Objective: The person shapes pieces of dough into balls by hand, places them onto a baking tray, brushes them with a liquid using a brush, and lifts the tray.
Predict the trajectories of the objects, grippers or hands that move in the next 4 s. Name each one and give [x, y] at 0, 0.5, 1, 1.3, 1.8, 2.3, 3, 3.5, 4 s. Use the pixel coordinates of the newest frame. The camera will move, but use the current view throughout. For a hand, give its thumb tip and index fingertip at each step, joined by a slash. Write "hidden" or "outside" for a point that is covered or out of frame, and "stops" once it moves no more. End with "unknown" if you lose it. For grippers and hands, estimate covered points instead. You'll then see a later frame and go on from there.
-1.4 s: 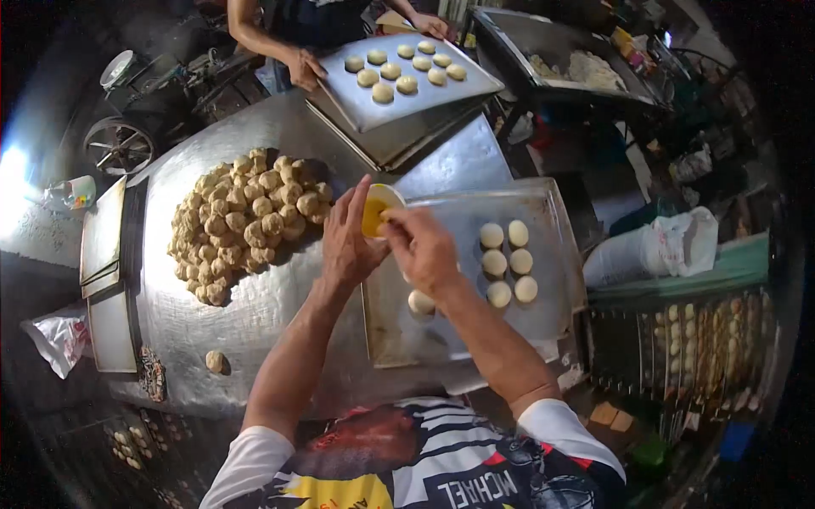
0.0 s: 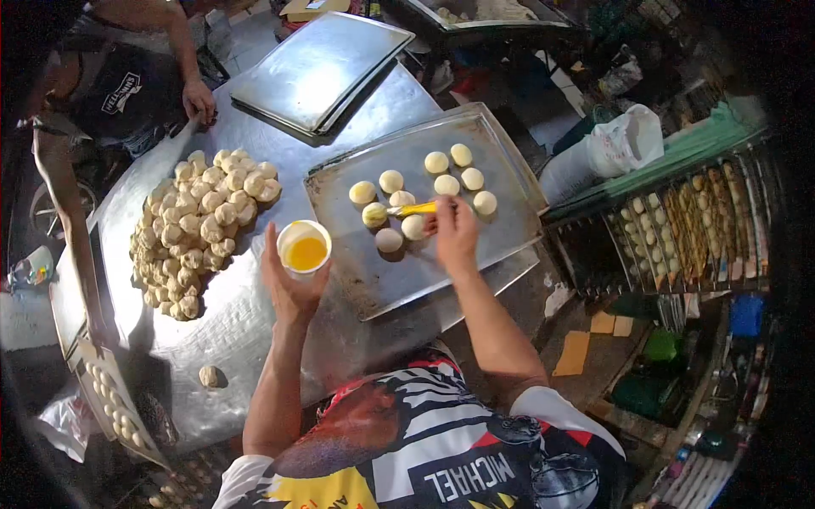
white cup of yellow egg wash: [304, 247] [291, 268] [305, 272] [296, 191] [310, 141] [319, 129] [303, 143] [300, 154] [300, 154]
yellow pastry brush: [413, 209] [417, 248] [379, 274] [307, 209] [316, 152] [327, 138] hidden hidden hidden
metal baking tray with twelve dough balls: [424, 211] [424, 211] [424, 211] [424, 211] [422, 212] [417, 241] [421, 237] [416, 240] [398, 300]
left hand: [324, 262]/[267, 226] [314, 284]/[255, 250] [324, 286]/[272, 252] [322, 204]/[260, 178] [331, 152]/[288, 123] [330, 146]/[299, 117] [314, 166]/[284, 130] [341, 308]/[326, 300] [342, 408]/[340, 398]
right hand: [446, 197]/[439, 203] [444, 245]/[442, 245] [397, 294]/[397, 275] [431, 240]/[435, 208] [531, 221]/[538, 218] [524, 285]/[531, 278] [531, 271]/[535, 265] [530, 261]/[525, 257] [531, 283]/[528, 271]

